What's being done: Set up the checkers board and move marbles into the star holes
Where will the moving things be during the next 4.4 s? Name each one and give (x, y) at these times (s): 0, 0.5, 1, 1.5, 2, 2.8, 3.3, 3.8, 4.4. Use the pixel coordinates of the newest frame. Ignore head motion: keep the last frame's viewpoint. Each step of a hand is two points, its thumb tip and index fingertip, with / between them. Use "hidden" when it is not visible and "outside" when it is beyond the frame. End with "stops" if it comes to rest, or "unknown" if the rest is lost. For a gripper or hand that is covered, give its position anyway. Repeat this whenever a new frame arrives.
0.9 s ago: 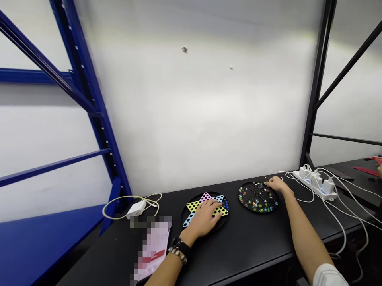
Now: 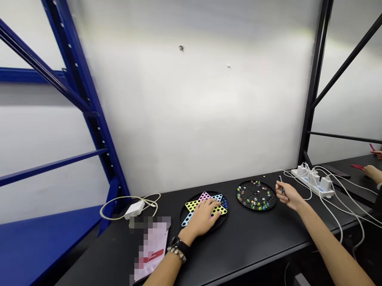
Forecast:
handful of light blue marbles: (283, 191) (276, 196) (269, 201) (262, 206) (245, 195) (229, 211) (217, 222) stops
left hand: (220, 211)/(222, 204) (220, 211)/(222, 205) (221, 211)/(222, 205) (220, 212)/(222, 205) (214, 202)/(217, 199) (206, 199)/(213, 202) (211, 200)/(217, 201) (213, 201)/(219, 204) (213, 202)/(219, 206)
right hand: (276, 182)/(277, 188) (268, 208)/(269, 206) unknown

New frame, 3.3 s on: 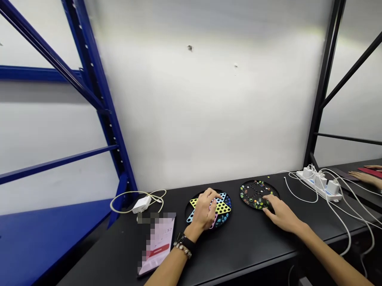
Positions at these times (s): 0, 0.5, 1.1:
right hand: (263, 209)/(259, 199) (260, 207)/(258, 209) (258, 190)/(260, 190)

